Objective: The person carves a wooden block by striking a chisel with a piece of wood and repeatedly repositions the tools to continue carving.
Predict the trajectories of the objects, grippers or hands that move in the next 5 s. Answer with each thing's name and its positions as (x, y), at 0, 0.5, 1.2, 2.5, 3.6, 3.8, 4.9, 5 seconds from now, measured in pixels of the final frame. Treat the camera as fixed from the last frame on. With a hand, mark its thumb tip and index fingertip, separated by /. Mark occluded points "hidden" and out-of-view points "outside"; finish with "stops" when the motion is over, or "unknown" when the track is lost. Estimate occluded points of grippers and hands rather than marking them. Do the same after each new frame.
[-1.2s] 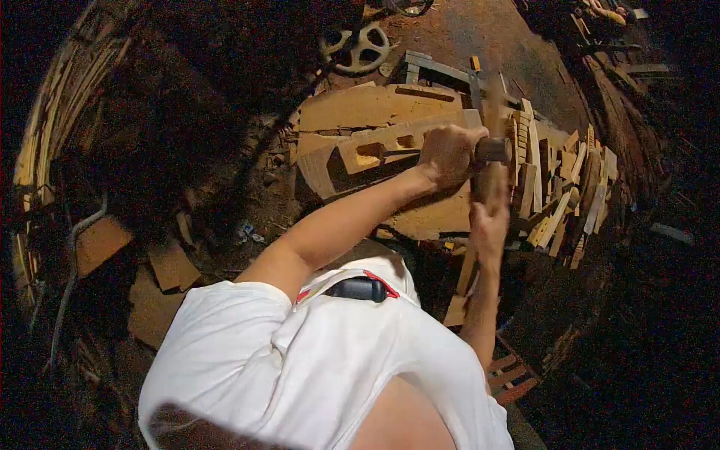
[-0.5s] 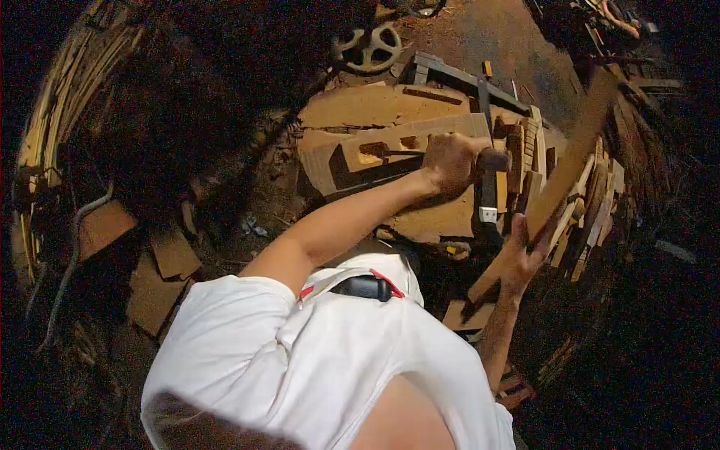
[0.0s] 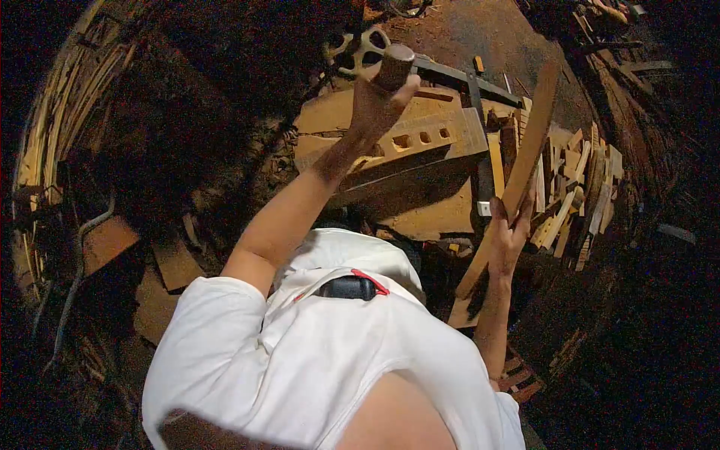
chisel with a thick wooden handle: (382, 96) (420, 126) (433, 152) (390, 96) (442, 148) (443, 150) (399, 101) (410, 110)
long wooden stick: (521, 180) (508, 174) (491, 170) (502, 180) (562, 193) (543, 189) (507, 176) (511, 173)
left hand: (415, 82)/(411, 84) (461, 127)/(456, 117) (475, 160)/(468, 144) (427, 88)/(413, 89) (479, 158)/(475, 145) (478, 161)/(471, 145) (430, 92)/(424, 91) (443, 102)/(438, 96)
right hand: (500, 202)/(525, 178) (478, 203)/(523, 172) (477, 215)/(516, 184) (474, 209)/(512, 183) (492, 222)/(520, 202) (495, 222)/(528, 203) (481, 210)/(521, 183) (484, 213)/(526, 188)

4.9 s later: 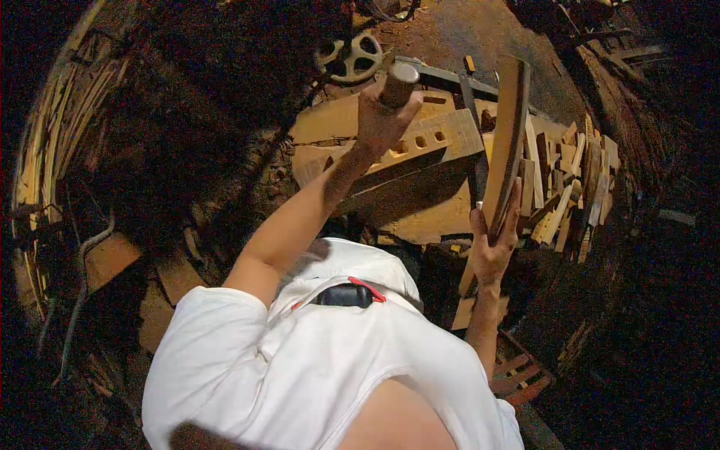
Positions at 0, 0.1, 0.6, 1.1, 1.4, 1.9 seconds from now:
chisel with a thick wooden handle: (388, 108) (399, 117) (438, 143) (442, 143) (420, 125) (387, 113)
long wooden stick: (501, 174) (504, 171) (531, 173) (530, 163) (516, 160) (501, 160)
left hand: (418, 97)/(412, 96) (432, 106)/(426, 100) (477, 148)/(467, 135) (473, 144)/(468, 131) (459, 123)/(455, 110) (420, 105)/(416, 102)
right hand: (476, 210)/(515, 181) (480, 213)/(521, 185) (482, 216)/(513, 185) (486, 194)/(510, 162) (496, 194)/(522, 161) (473, 194)/(513, 161)

